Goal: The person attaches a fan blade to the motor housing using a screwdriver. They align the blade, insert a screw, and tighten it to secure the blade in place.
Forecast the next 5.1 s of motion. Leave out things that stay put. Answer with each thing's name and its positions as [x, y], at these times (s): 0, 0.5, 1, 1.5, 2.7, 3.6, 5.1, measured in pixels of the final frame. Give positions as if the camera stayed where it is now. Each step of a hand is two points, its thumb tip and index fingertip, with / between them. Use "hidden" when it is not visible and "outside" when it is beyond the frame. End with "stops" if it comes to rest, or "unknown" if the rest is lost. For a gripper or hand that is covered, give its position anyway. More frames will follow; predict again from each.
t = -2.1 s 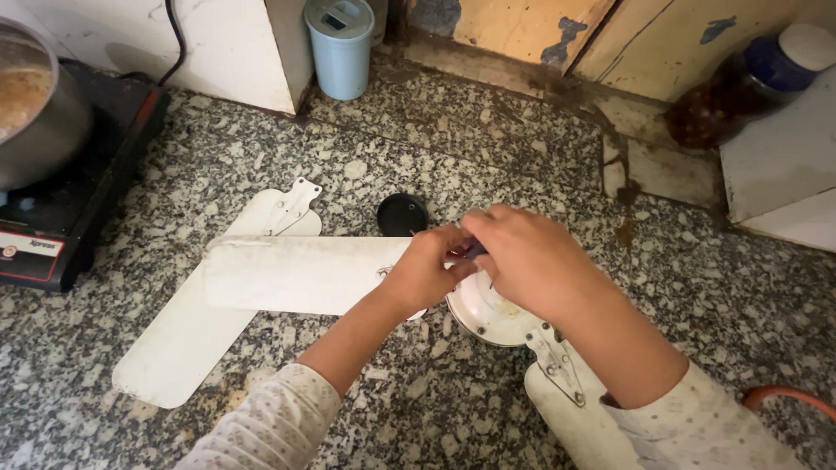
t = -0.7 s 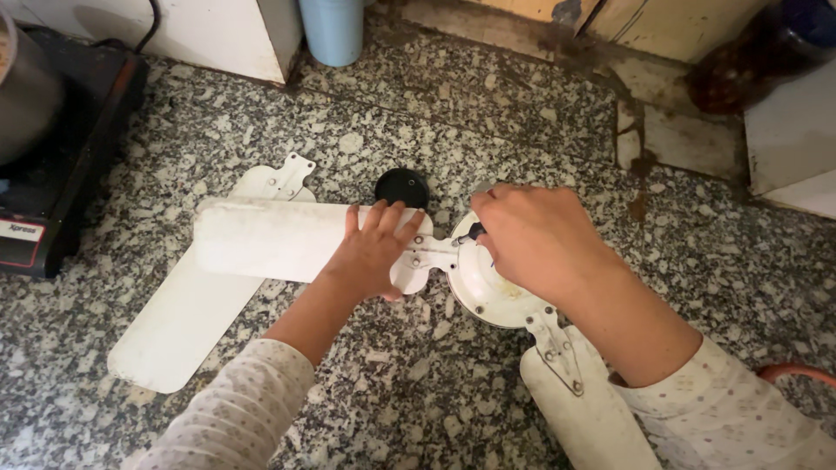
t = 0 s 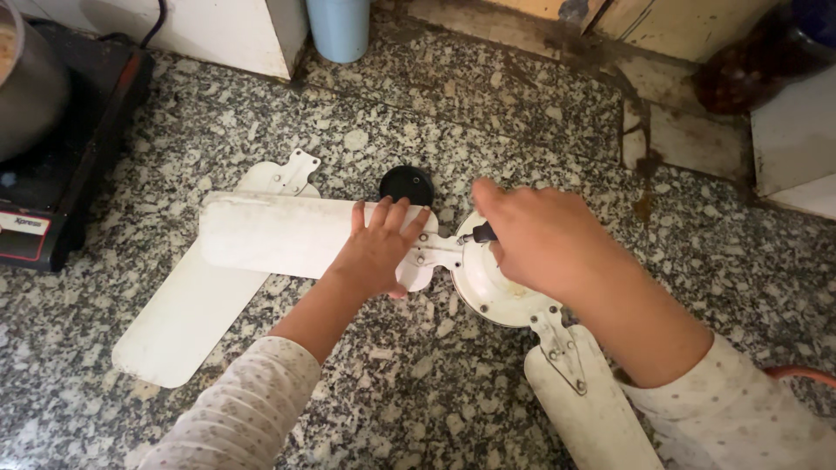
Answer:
black-handled screwdriver: [482, 234] [485, 232] [484, 228] [483, 240] [473, 242] [467, 341] [457, 322]
left hand: [398, 298]/[424, 207] [399, 298]/[424, 208] [397, 299]/[423, 207] [398, 298]/[424, 208] [399, 297]/[423, 207] [404, 301]/[418, 208] [419, 167]/[421, 169]
right hand: [491, 252]/[499, 211] [498, 243]/[509, 206] [501, 225]/[498, 195] [486, 251]/[494, 217] [488, 250]/[501, 250] [491, 368]/[480, 339] [442, 163]/[437, 161]

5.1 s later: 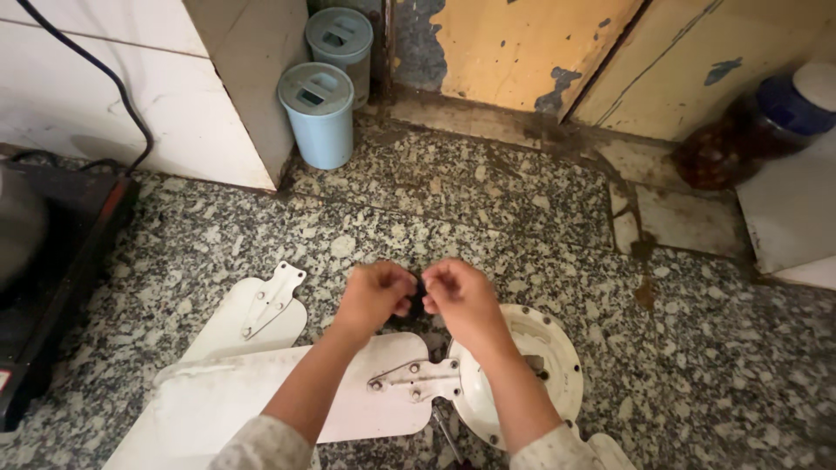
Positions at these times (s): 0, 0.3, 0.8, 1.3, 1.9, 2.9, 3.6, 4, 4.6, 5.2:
black-handled screwdriver: [455, 452] [455, 452] [455, 452] [455, 452] [455, 452] [455, 459] outside [535, 438] [505, 418] [482, 410]
small metal screw: hidden [438, 317] [476, 394] [491, 428] [454, 395] hidden hidden [458, 403] stops
left hand: [407, 284]/[410, 284] [432, 310]/[439, 316] [470, 396]/[474, 398] [482, 439]/[483, 418] [453, 395]/[452, 396] [445, 384]/[449, 382] [445, 383]/[447, 376] [457, 418]/[456, 389] [453, 408]/[456, 397] [457, 415]/[457, 397]
right hand: [430, 285]/[425, 283] [446, 325]/[441, 313] [487, 409]/[479, 384] [496, 439]/[492, 427] [484, 424]/[479, 400] outside/[475, 463] outside outside/[549, 452] [536, 466]/[512, 433] outside/[490, 445]

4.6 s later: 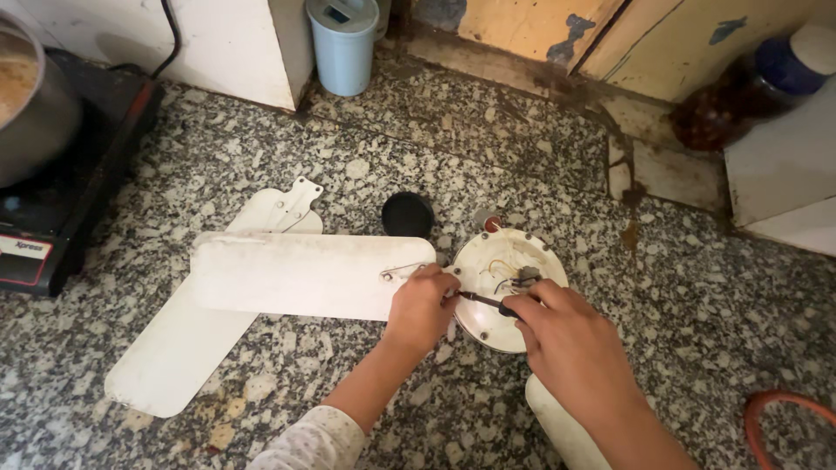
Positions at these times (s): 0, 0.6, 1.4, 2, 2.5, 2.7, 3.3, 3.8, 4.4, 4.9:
black-handled screwdriver: [499, 307] [479, 298] [464, 281] [471, 286] [473, 284] [475, 295] [485, 294] [484, 295] [477, 287] [477, 290]
white fan blade: [311, 275] [312, 270] [322, 236] [304, 274] [303, 282] [303, 284] stops
left hand: [453, 300]/[456, 291] [456, 304]/[458, 288] [387, 310]/[420, 216] [394, 330]/[407, 230] [394, 334]/[404, 233] stops
right hand: [526, 328]/[509, 304] [524, 332]/[491, 308] [513, 296]/[503, 291] [506, 286]/[489, 264] [518, 280]/[503, 265] [493, 298]/[515, 287] [502, 307]/[501, 273] [515, 307]/[501, 272] [497, 286]/[506, 270] [487, 296]/[499, 272]

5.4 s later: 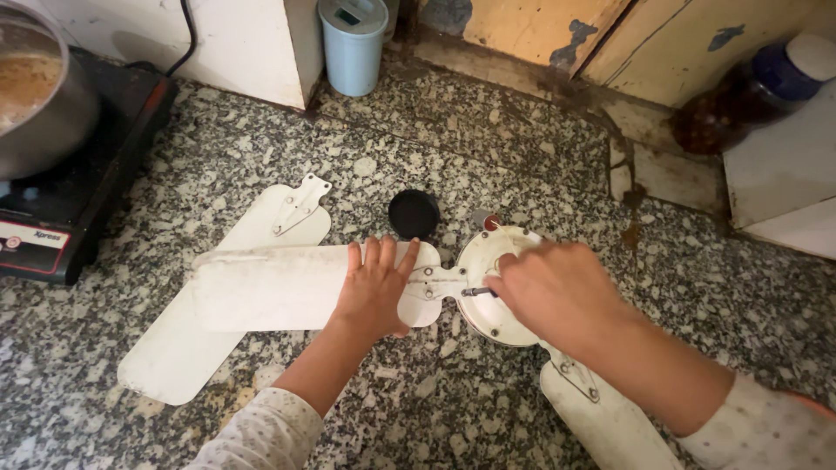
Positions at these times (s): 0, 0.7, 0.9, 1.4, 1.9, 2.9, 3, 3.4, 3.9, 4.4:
black-handled screwdriver: [486, 291] [492, 293] [481, 290] [485, 291] [485, 288] [505, 303] [496, 300] [487, 296] stops
right hand: [494, 291]/[515, 275] [519, 305]/[508, 283] [519, 292]/[504, 283] [504, 296]/[504, 280] [522, 291]/[509, 282] [514, 321]/[517, 291] [519, 317]/[509, 292] [502, 306]/[521, 314] [510, 319]/[495, 302] [491, 309]/[486, 304]

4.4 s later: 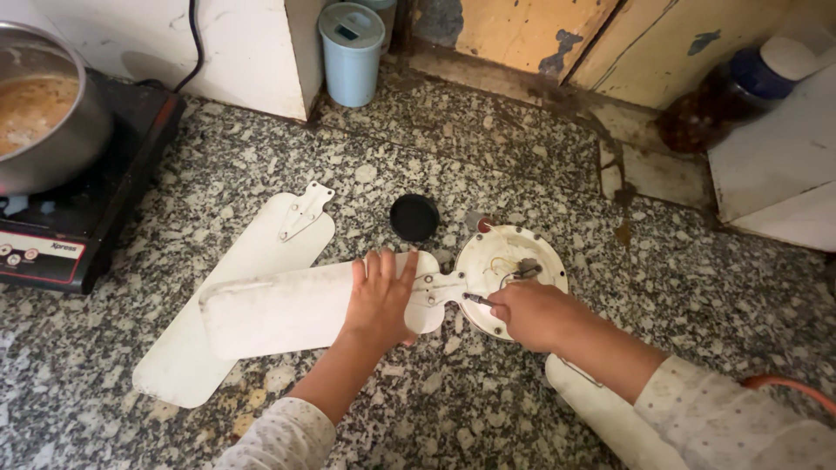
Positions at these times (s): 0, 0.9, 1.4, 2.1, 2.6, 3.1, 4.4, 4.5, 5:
black-handled screwdriver: [486, 302] [519, 373] [504, 407] [576, 409] [568, 388] [619, 388] [488, 266] [487, 267] [470, 265]
round white fan motor housing: [512, 281] [539, 299] [530, 311] [530, 294] [507, 276] [506, 279] [507, 287] stops
white fan blade: [321, 307] [354, 413] outside [559, 442] [560, 396] [534, 385] [528, 379] stops
left hand: [408, 344]/[409, 250] [435, 374]/[410, 281] [475, 429]/[439, 353] [490, 334]/[470, 281] [531, 331]/[510, 309] [534, 309]/[520, 314] [478, 286]/[463, 265] stops
right hand: [490, 310]/[485, 306] [505, 385]/[501, 366] [489, 404]/[486, 393] [568, 422]/[564, 405] [556, 390]/[548, 377] [598, 369]/[590, 355] [499, 280]/[490, 275] [496, 278]/[491, 274] [485, 271]/[505, 278]

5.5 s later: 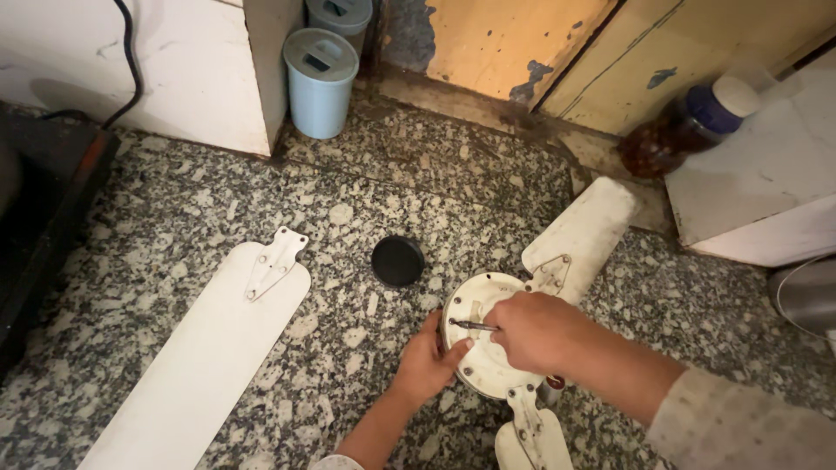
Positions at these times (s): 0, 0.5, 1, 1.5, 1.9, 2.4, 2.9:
right hand: [500, 341]/[501, 341] [497, 328]/[507, 336] [495, 332]/[495, 337] [501, 341]/[504, 336] [500, 342]/[490, 331] [491, 331]/[509, 318] [486, 330]/[517, 328]

